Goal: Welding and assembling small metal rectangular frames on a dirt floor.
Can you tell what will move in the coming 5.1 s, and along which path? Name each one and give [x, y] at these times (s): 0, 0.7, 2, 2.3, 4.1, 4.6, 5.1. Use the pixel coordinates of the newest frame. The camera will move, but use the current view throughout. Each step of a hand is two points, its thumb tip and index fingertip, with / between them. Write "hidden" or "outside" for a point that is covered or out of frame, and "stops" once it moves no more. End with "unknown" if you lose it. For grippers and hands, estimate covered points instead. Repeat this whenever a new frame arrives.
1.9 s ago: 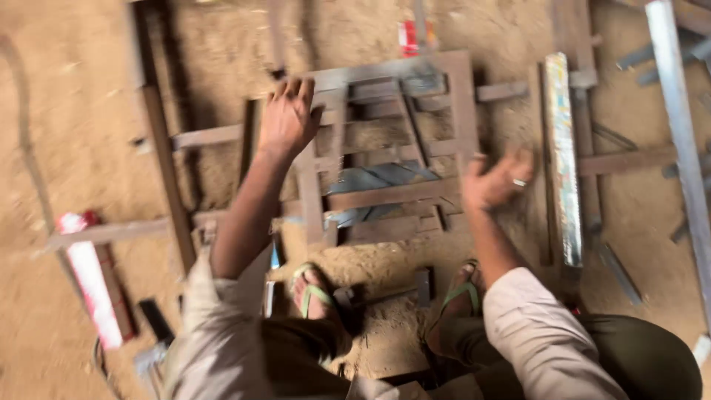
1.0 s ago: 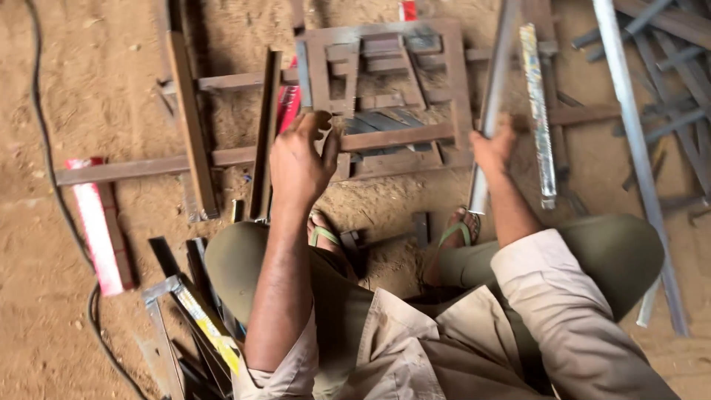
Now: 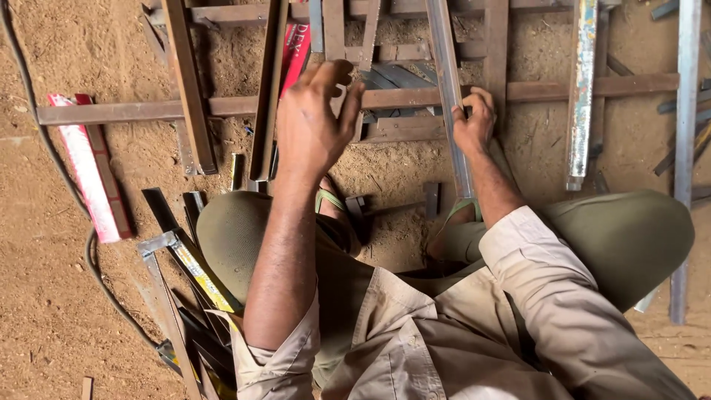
grey steel angle bar: [448, 80] [447, 75] [447, 71] [436, 60] [476, 82] stops
rusty brown angle bar: [269, 83] [269, 83] [269, 83] [269, 83] [403, 27] [406, 53] [389, 72]
left hand: [355, 79]/[343, 76] [354, 88]/[342, 79] [353, 88]/[336, 74] [365, 101]/[339, 80] [392, 97]/[372, 89] [391, 116]/[382, 116] [381, 121]/[377, 125]
right hand: [456, 108]/[463, 104] [455, 100]/[464, 95] [432, 87]/[462, 72] [431, 90]/[459, 74] unknown

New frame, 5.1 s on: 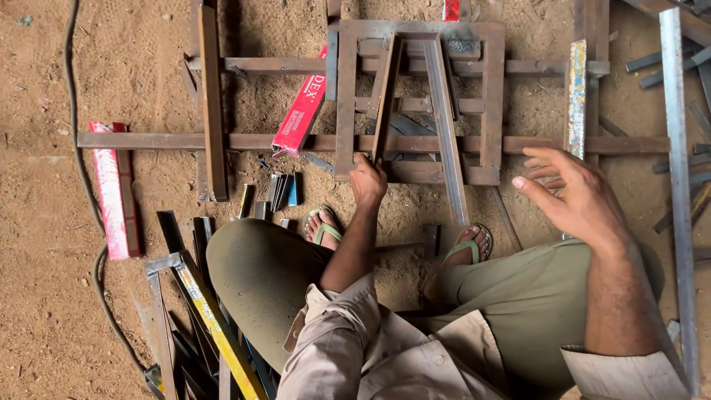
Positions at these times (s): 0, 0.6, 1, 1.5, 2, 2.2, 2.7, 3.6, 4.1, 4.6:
left hand: [374, 162]/[371, 165] [366, 163]/[368, 164] [373, 160]/[371, 166] [370, 143]/[361, 128] [376, 143]/[365, 121] [383, 147]/[360, 124] [353, 157]/[337, 170] [384, 193]/[364, 213] [380, 192]/[365, 212] [382, 185]/[361, 194]
right hand: [519, 184]/[529, 153] [518, 184]/[530, 151] [520, 185]/[533, 154] [520, 184]/[532, 154] [515, 185]/[526, 152] [508, 187]/[518, 155] [491, 195]/[500, 163] stops

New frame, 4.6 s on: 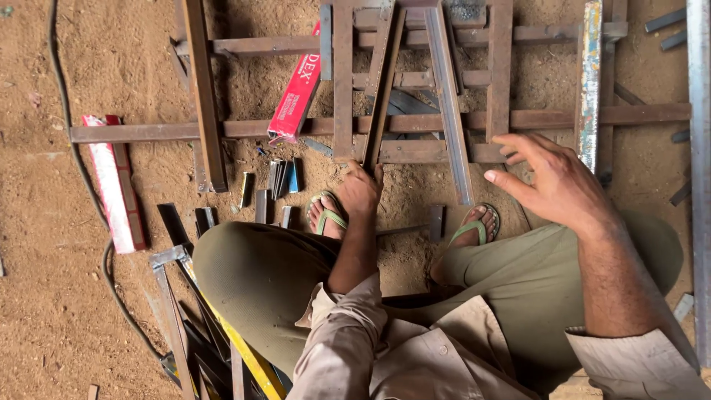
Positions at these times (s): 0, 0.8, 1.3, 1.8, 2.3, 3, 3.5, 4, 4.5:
rusty brown angle bar: [382, 98] [373, 99] [373, 88] [374, 78] [370, 81] [383, 56] [382, 53] [382, 80] [382, 80]
left hand: [380, 164]/[358, 175] [408, 123]/[391, 120] [401, 1]/outside outside [432, 40]/[409, 45] [398, 59]/[362, 39] [385, 60]/[360, 41] [427, 165]/[421, 160] [396, 253]/[388, 238]
right hand: [491, 176]/[500, 139] [489, 169]/[499, 132] [480, 163]/[482, 121] [473, 156]/[476, 118] [476, 157]/[478, 116] [480, 157]/[481, 116] [481, 153]/[487, 115] [529, 118]/[552, 84] [595, 177]/[623, 139]

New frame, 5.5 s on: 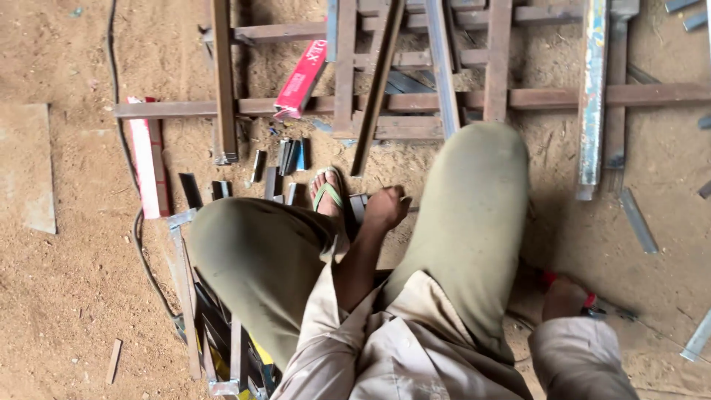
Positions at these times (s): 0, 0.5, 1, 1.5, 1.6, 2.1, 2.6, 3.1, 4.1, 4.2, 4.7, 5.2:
grey steel angle bar: [442, 61] [442, 61] [428, 69] [422, 72] [420, 72] [422, 67] [422, 72] [426, 78] [414, 83] [406, 83] [418, 75] [421, 70]
red-handled welding electrode holder: [591, 302] [608, 200] outside [468, 36] [461, 36] [461, 36] [464, 37] [464, 37] [437, 41] [432, 39] [448, 30] [449, 31]
left hand: [411, 201]/[402, 198] [445, 115]/[440, 110] [449, 85]/[428, 91] [449, 95]/[432, 99] [448, 94]/[431, 98] [448, 93]/[435, 99] [447, 95]/[431, 98] [448, 98]/[431, 102] [427, 115]/[419, 120] [422, 118]/[414, 119] [429, 98]/[410, 108] [430, 99]/[411, 109]

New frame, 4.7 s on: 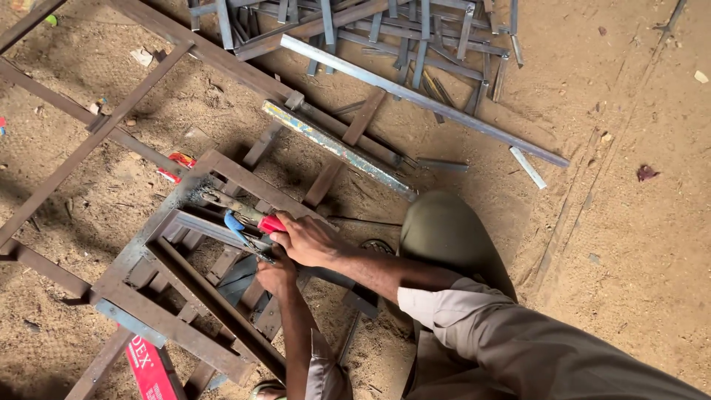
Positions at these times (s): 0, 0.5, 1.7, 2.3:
grey steel angle bar: [253, 247] [252, 242] [272, 234] [270, 234]
left hand: [275, 243]/[270, 263] [277, 243]/[272, 262] [282, 243]/[267, 245] [281, 234]/[266, 243]
right hand: [274, 233]/[279, 218] [275, 231]/[281, 220] [270, 239]/[262, 213] [270, 236]/[261, 211]

